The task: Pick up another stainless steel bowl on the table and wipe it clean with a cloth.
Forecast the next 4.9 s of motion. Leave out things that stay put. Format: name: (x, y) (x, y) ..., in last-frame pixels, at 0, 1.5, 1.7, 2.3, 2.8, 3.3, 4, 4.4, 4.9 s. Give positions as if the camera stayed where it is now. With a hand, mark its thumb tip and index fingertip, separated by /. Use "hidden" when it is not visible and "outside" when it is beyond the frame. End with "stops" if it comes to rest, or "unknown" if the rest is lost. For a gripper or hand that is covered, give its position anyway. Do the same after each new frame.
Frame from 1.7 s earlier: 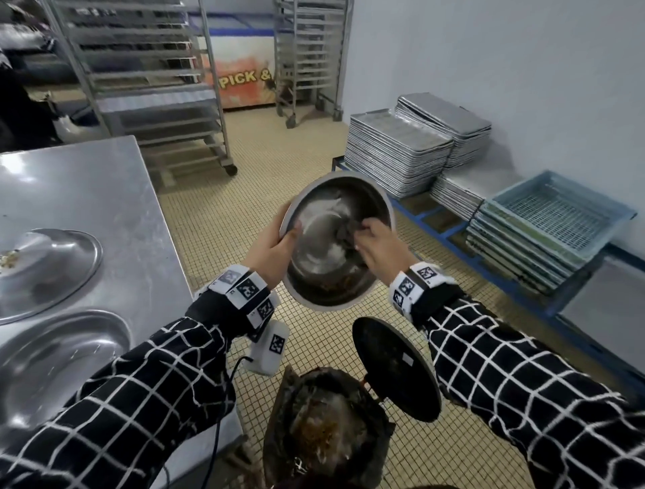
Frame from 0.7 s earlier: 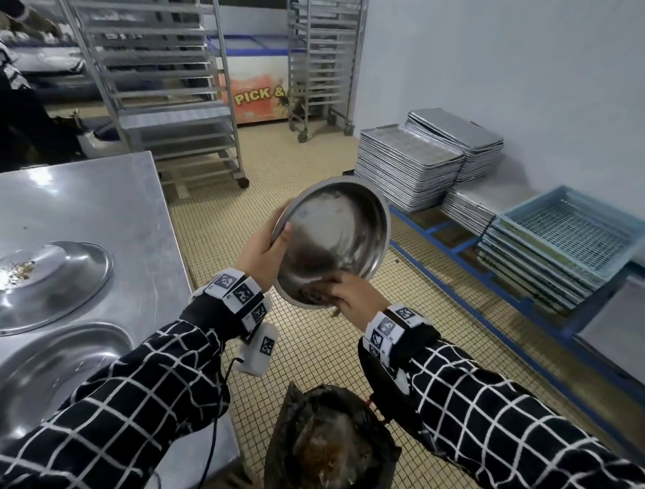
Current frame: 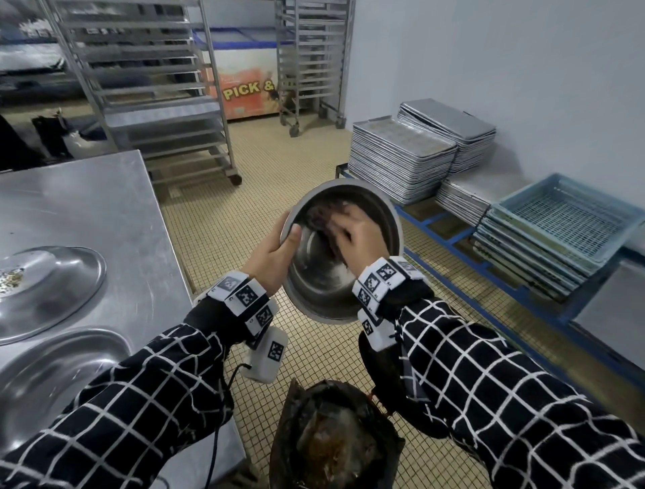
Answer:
stainless steel bowl: (340, 251) (323, 247) (323, 255) (320, 222) (315, 242) (321, 233) (324, 266) (325, 237) (295, 252)
grey-brown cloth: (322, 216) (370, 237) (375, 228) (382, 250) (302, 277) (314, 274) (380, 238) (390, 242) (338, 264)
left hand: (301, 223)/(299, 210) (281, 218)/(292, 216) (278, 219)/(292, 226) (292, 250)/(279, 225) (272, 234)/(272, 222) (279, 223)/(281, 209) (285, 234)/(296, 237) (293, 250)/(276, 223) (260, 243)/(253, 230)
right hand: (330, 232)/(322, 222) (353, 257)/(360, 226) (363, 237)/(382, 204) (378, 237)/(371, 245) (283, 298)/(280, 278) (289, 285)/(281, 266) (365, 249)/(381, 235) (377, 245)/(378, 251) (329, 269)/(333, 255)

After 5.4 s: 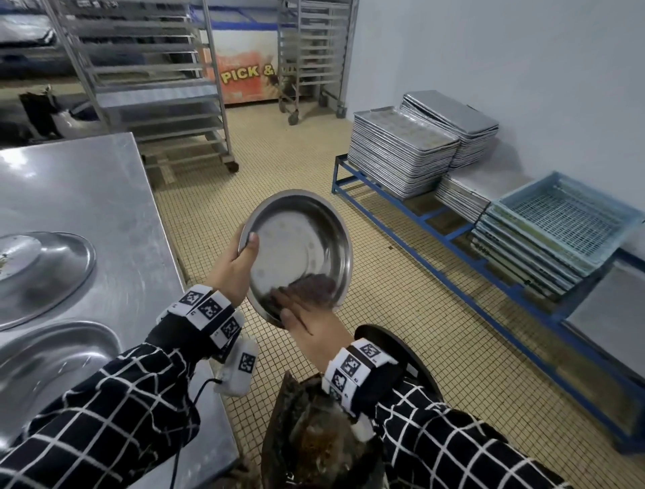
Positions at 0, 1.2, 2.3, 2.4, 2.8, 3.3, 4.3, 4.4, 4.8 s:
stainless steel bowl: (296, 257) (316, 235) (297, 249) (298, 260) (307, 285) (306, 268) (315, 259) (311, 246) (316, 258)
grey-brown cloth: (310, 290) (380, 259) (306, 294) (325, 281) (347, 253) (363, 272) (380, 250) (378, 256) (376, 238)
left hand: (257, 230)/(253, 216) (287, 258)/(273, 233) (260, 231)/(257, 214) (261, 239)/(265, 224) (267, 256)/(278, 274) (263, 252)/(266, 245) (262, 241)/(271, 247) (267, 249)/(277, 250) (267, 243)/(276, 248)
right hand: (280, 308)/(270, 291) (369, 253)/(362, 263) (293, 306)/(285, 295) (314, 305)/(311, 286) (350, 254)/(355, 240) (368, 264)/(366, 266) (378, 248)/(379, 241) (374, 255)/(377, 249) (374, 238)/(373, 230)

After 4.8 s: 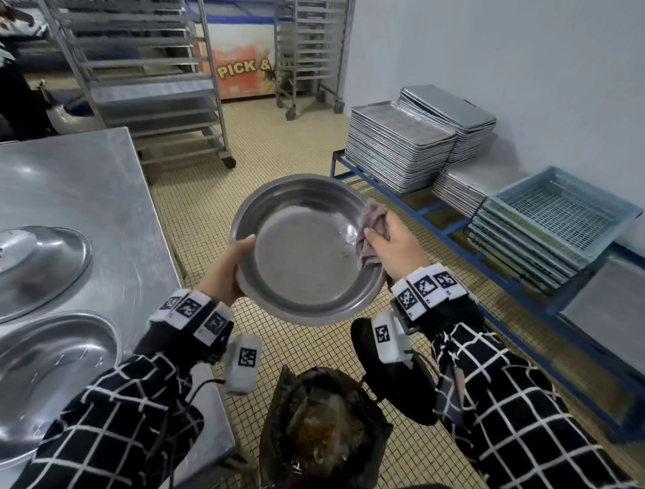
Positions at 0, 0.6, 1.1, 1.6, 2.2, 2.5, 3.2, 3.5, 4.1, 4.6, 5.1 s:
stainless steel bowl: (309, 249) (310, 235) (311, 215) (313, 256) (313, 237) (338, 231) (348, 222) (348, 216) (313, 227) (326, 279) (312, 249)
grey-brown cloth: (370, 230) (373, 218) (370, 243) (373, 226) (376, 247) (344, 212) (356, 266) (326, 253) (347, 265) (363, 237) (327, 253)
left hand: (261, 234)/(270, 240) (265, 228)/(267, 230) (268, 231)/(271, 243) (261, 229)/(273, 239) (281, 222)/(279, 198) (306, 210)/(301, 191) (314, 218)/(308, 191) (305, 206)/(302, 187) (270, 215)/(242, 203) (287, 245)/(291, 253) (260, 231)/(274, 241)
right hand: (367, 229)/(366, 222) (369, 219)/(371, 203) (371, 236)/(376, 224) (380, 226)/(373, 213) (378, 236)/(381, 234) (359, 230)/(349, 215) (355, 255)/(348, 243) (324, 271)/(312, 259) (327, 294)/(325, 272) (370, 239)/(358, 232) (299, 292)/(300, 252)

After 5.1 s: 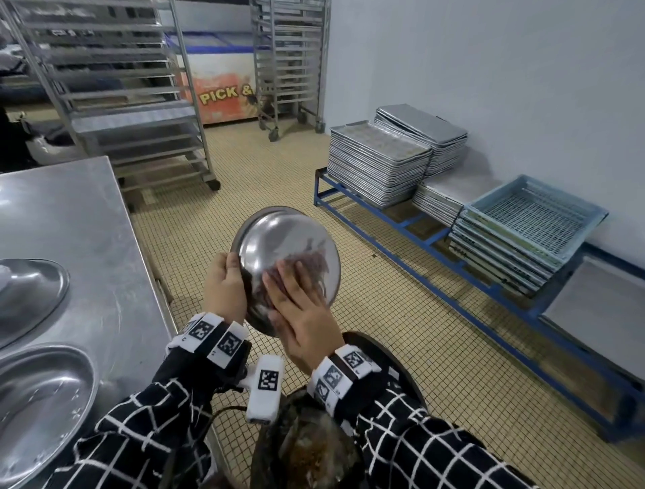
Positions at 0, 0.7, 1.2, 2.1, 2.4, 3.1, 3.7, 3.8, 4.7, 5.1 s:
stainless steel bowl: (286, 266) (287, 268) (283, 273) (285, 306) (286, 312) (290, 308) (294, 313) (289, 310) (291, 306) (299, 307)
grey-brown cloth: (299, 270) (304, 233) (316, 271) (282, 269) (319, 287) (345, 288) (320, 266) (310, 266) (329, 262) (361, 314)
left hand: (235, 252)/(249, 261) (236, 249)/(251, 256) (232, 256)/(247, 267) (260, 268)/(267, 284) (254, 268)/(256, 292) (247, 265)/(253, 283) (269, 276)/(272, 294) (261, 270)/(264, 292) (272, 269)/(273, 289) (247, 279)/(257, 290)
right hand: (274, 309)/(273, 270) (288, 254)/(296, 220) (287, 299)/(297, 260) (283, 291)/(282, 268) (325, 287)/(327, 261) (352, 274)/(338, 278) (321, 264)/(322, 259) (315, 273)/(314, 254) (317, 276)/(326, 248) (366, 292)/(350, 302)

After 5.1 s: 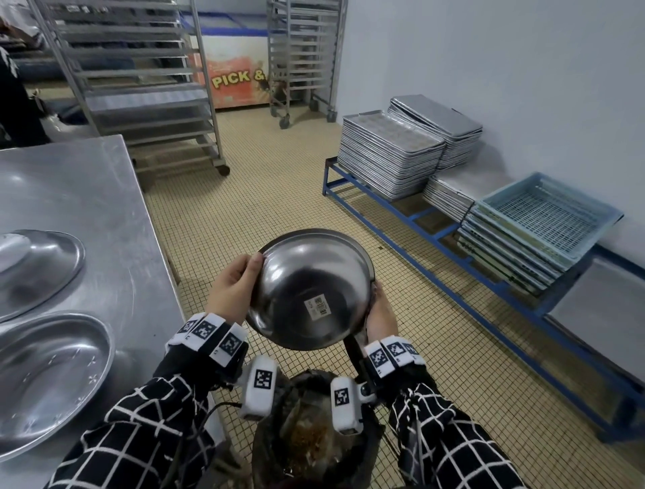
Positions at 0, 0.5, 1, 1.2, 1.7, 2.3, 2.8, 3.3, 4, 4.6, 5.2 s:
stainless steel bowl: (310, 288) (317, 317) (300, 303) (302, 287) (301, 292) (318, 295) (305, 314) (301, 292) (295, 282) (301, 291) (307, 280)
grey-brown cloth: (371, 298) (347, 268) (325, 259) (344, 278) (338, 244) (377, 267) (323, 257) (323, 243) (324, 234) (359, 269) (335, 248)
left hand: (261, 257)/(270, 269) (286, 279)/(290, 292) (275, 251)/(278, 273) (262, 241)/(265, 264) (275, 248)/(280, 271) (266, 274)/(277, 268) (279, 262)/(286, 278) (271, 240)/(283, 258) (265, 238)/(277, 260) (251, 259)/(260, 261) (282, 245)/(287, 266)
right hand: (377, 277)/(359, 287) (350, 262)/(338, 265) (317, 272)/(320, 248) (346, 269)/(345, 249) (342, 257)/(345, 238) (382, 266)/(372, 270) (333, 256)/(331, 251) (322, 257)/(323, 239) (329, 249)/(331, 229) (358, 259)/(350, 255) (319, 261)/(324, 244)

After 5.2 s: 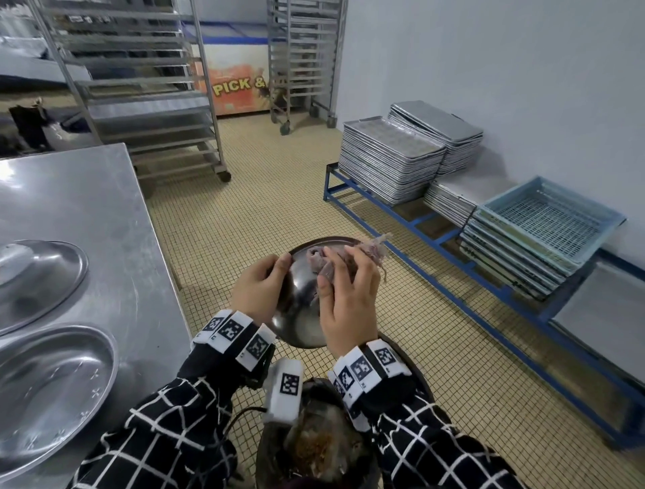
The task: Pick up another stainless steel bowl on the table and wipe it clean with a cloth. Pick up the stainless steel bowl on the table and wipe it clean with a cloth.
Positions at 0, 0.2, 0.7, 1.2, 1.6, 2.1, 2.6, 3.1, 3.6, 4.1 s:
stainless steel bowl: (314, 290) (316, 288) (297, 301) (18, 466) outside outside outside outside outside outside
grey-brown cloth: (343, 257) (370, 258) (354, 330) (216, 391) outside outside outside outside outside outside
left hand: (288, 255)/(293, 275) (282, 256)/(287, 278) (247, 325)/(236, 299) outside outside outside outside outside outside outside
right hand: (327, 271)/(331, 253) (373, 262)/(367, 268) (337, 309)/(333, 299) (165, 373)/(179, 366) outside outside outside outside outside outside

